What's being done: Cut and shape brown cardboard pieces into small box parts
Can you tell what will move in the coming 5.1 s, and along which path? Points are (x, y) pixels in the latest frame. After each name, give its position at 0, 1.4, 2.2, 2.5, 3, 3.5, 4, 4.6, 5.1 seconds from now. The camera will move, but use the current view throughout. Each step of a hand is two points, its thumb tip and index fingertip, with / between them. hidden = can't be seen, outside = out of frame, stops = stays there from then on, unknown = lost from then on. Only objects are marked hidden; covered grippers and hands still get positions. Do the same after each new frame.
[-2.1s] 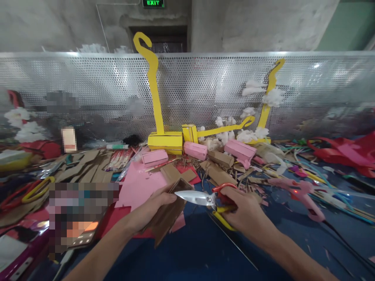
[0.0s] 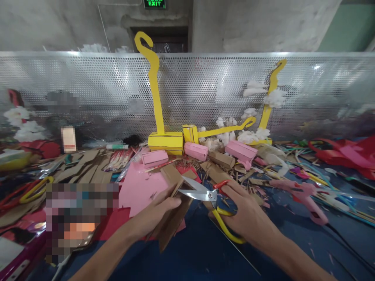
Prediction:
long open brown cardboard box: (173, 215) (181, 221) (180, 218) (181, 220) stops
right hand: (212, 207)/(215, 192) (215, 202)/(223, 198) (220, 202)/(226, 196) (218, 203)/(224, 197) (217, 201)/(226, 201) (218, 201)/(225, 200) (218, 201)/(227, 200) (221, 199)/(230, 204) (213, 204)/(223, 198)

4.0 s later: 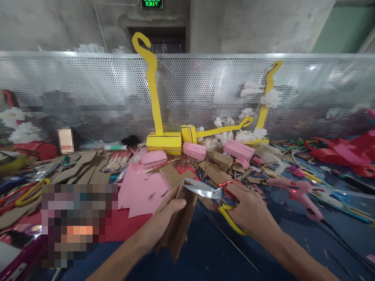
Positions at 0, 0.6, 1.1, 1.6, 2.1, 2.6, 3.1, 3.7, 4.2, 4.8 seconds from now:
long open brown cardboard box: (179, 220) (179, 220) (181, 221) (182, 222) (181, 222) (180, 222) (181, 222) (171, 191) (180, 199) (176, 190)
left hand: (186, 199)/(188, 187) (185, 198)/(188, 187) (186, 203)/(183, 186) (186, 204)/(185, 185) (187, 204)/(185, 187) (186, 204)/(185, 185) (186, 203)/(186, 187) (187, 202)/(175, 181) (189, 209)/(179, 187) (169, 177)/(172, 176)
right hand: (216, 200)/(225, 199) (219, 198)/(228, 203) (212, 203)/(221, 197) (212, 205)/(221, 201) (213, 203)/(221, 202) (217, 200)/(222, 201) (220, 198)/(230, 205) (214, 195)/(218, 196) (211, 199)/(222, 204) (211, 200)/(216, 203)

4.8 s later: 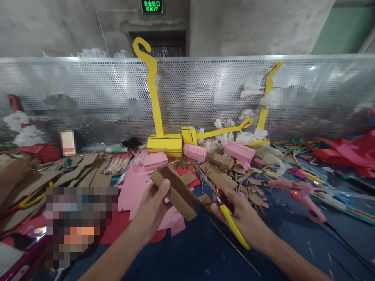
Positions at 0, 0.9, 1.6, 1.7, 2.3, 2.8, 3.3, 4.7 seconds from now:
scissors with red and yellow handles: (218, 198) (211, 194) (212, 195) (210, 198) (207, 200) (208, 200) (209, 195) (207, 195)
long open brown cardboard box: (176, 192) (161, 202) (176, 193) (175, 192) (174, 190) (174, 190) (175, 189) (184, 197)
left hand: (169, 179)/(172, 177) (168, 181)/(185, 182) (170, 180)/(175, 179) (171, 181)/(172, 175) (168, 182)/(165, 171) (167, 184)/(165, 171) (168, 183)/(167, 171) (179, 196)/(178, 178)
right hand: (212, 202)/(216, 205) (209, 206)/(217, 205) (209, 207)/(215, 203) (208, 211)/(215, 208) (210, 216)/(213, 206) (210, 216)/(218, 213) (209, 213)/(212, 196) (211, 217)/(210, 195)

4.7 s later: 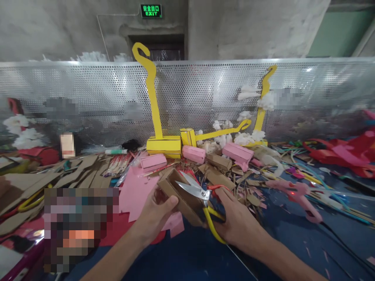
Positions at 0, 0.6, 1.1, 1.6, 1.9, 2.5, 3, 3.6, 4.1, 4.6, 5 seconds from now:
long open brown cardboard box: (183, 198) (183, 199) (182, 198) (182, 198) (183, 199) (183, 200) (183, 200) (184, 202) (182, 196) (163, 183) (165, 184)
left hand: (178, 197)/(176, 179) (178, 202)/(179, 184) (177, 198)/(178, 182) (178, 198)/(177, 183) (179, 200)/(180, 183) (181, 203)/(182, 189) (180, 202)/(181, 188) (182, 205)/(183, 191) (173, 191)/(177, 184) (160, 176)/(165, 173) (165, 182)/(166, 178)
right hand: (210, 218)/(209, 196) (213, 213)/(214, 211) (212, 208)/(214, 208) (214, 210)/(210, 194) (212, 213)/(209, 199) (212, 212)/(214, 213) (213, 213)/(210, 199) (212, 215)/(213, 209) (213, 208)/(216, 210) (208, 217)/(210, 198) (215, 213)/(209, 196)

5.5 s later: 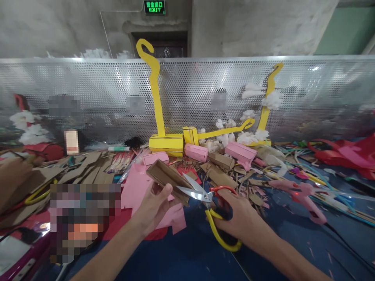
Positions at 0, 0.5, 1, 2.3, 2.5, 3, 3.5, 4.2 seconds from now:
long open brown cardboard box: (169, 182) (169, 182) (167, 179) (161, 182) (161, 182) (162, 182) (165, 184) (165, 185)
left hand: (171, 184)/(171, 170) (171, 184)/(172, 177) (167, 176)/(169, 170) (167, 184)/(170, 169) (167, 184)/(169, 169) (167, 183)/(169, 167) (171, 187)/(173, 169) (173, 189)/(175, 170)
right hand: (214, 213)/(212, 198) (214, 213)/(213, 203) (213, 208)/(213, 197) (212, 218)/(217, 212) (212, 220)/(216, 212) (211, 213)/(219, 212) (210, 218)/(214, 203) (211, 211)/(222, 211)

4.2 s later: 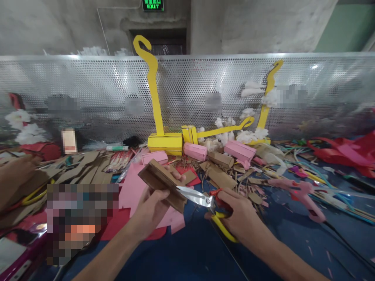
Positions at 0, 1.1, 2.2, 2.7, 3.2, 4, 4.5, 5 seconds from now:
scissors with red and yellow handles: (209, 202) (209, 203) (214, 193) (219, 192) (205, 209) (215, 191) (211, 192) (211, 193)
long open brown cardboard box: (163, 185) (160, 187) (166, 186) (174, 187) (183, 187) (175, 178) (169, 179) (169, 180)
left hand: (172, 189)/(173, 170) (172, 187)/(169, 170) (170, 178)/(173, 176) (171, 180)/(177, 178) (169, 181)/(180, 178) (171, 180)/(176, 173) (178, 189)/(175, 178) (179, 189)/(177, 178)
right hand: (210, 210)/(221, 211) (212, 210)/(218, 206) (211, 203)/(220, 201) (211, 204)/(216, 194) (213, 219)/(212, 207) (217, 201)/(220, 188) (214, 205)/(215, 189) (214, 205)/(217, 191)

